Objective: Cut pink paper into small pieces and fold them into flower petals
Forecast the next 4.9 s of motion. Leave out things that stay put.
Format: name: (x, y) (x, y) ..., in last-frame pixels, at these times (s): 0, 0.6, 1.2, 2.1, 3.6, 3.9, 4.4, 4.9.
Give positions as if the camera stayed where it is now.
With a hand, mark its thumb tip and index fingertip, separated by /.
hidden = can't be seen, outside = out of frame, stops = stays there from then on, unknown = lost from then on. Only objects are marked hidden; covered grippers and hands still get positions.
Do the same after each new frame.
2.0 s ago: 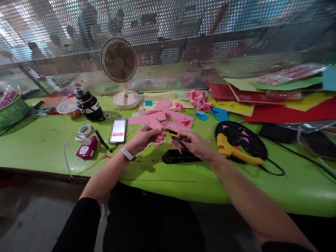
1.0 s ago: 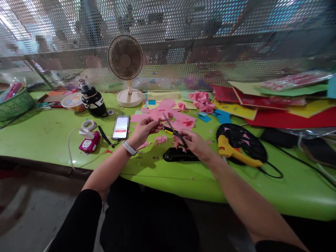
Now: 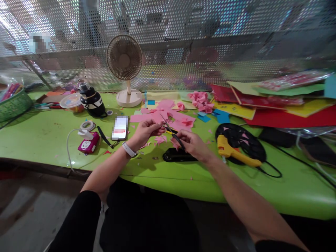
black-handled scissors: (175, 135) (173, 135) (176, 134) (177, 132) (176, 136) (176, 125) (155, 126) (158, 123)
small pink paper strip: (163, 125) (158, 121) (160, 122) (161, 123) (161, 127) (149, 116) (146, 120) (155, 125)
left hand: (164, 123)/(160, 126) (160, 118)/(157, 126) (163, 119)/(160, 126) (165, 122)/(160, 129) (158, 122)/(163, 118) (148, 115)/(150, 111) (149, 119)/(148, 120) (153, 132)/(144, 135)
right hand: (169, 141)/(176, 142) (170, 141)/(177, 142) (170, 140)/(177, 142) (170, 140)/(177, 142) (170, 140)/(176, 143) (175, 132)/(178, 134) (158, 131)/(162, 133) (181, 147)/(181, 145)

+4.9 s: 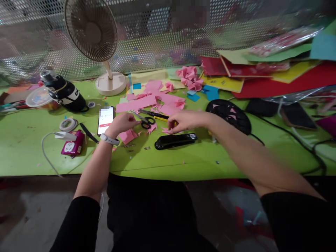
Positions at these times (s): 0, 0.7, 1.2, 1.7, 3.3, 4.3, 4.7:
small pink paper strip: (141, 115) (159, 123) (158, 125) (161, 121) (152, 117) stops
left hand: (141, 123)/(133, 127) (159, 125)/(162, 125) (158, 120)/(159, 121) (162, 125)/(162, 126) (153, 116)/(154, 118) stops
right hand: (171, 133)/(171, 131) (160, 121)/(163, 120) (159, 127)/(157, 113) (162, 119)/(162, 122) unknown

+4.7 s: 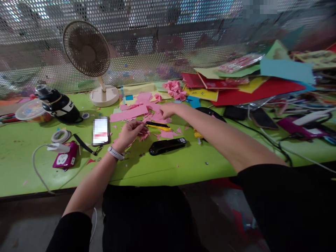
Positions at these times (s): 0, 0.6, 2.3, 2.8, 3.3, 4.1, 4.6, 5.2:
right hand: (163, 121)/(163, 118) (165, 123)/(166, 119) (172, 120)/(169, 120) unknown

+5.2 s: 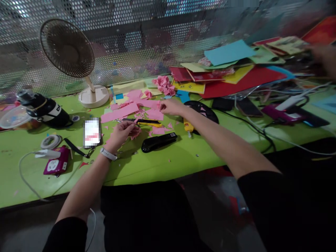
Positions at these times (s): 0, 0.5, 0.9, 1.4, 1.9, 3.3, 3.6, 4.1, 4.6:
right hand: (163, 113)/(161, 113) (140, 120)/(138, 120) (140, 127)/(144, 123) (138, 128)/(141, 127) (140, 129)/(142, 129) (138, 132)/(136, 131) (137, 131)/(137, 131) stops

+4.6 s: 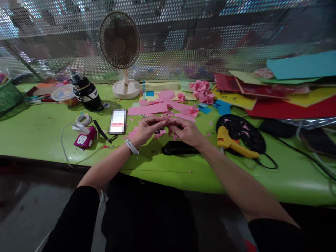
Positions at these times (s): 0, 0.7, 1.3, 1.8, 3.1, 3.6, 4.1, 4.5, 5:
small pink paper strip: (167, 122) (168, 122) (166, 122) (164, 114) (166, 120) (166, 119) (170, 122) (160, 114) (168, 119)
left hand: (167, 123)/(166, 122) (167, 123)/(167, 122) (167, 123)/(165, 122) (160, 115)/(159, 116) (163, 120)/(163, 125) (165, 118)/(167, 123) (170, 125)/(169, 126) (160, 115)/(160, 116) (166, 121)/(168, 118)
right hand: (167, 126)/(165, 126) (167, 126)/(165, 126) (166, 127)/(164, 127) (170, 122)/(167, 120) (169, 124)/(168, 124) (169, 123)/(170, 123) (172, 120)/(174, 120) (175, 115)/(172, 113) (170, 122)/(170, 123)

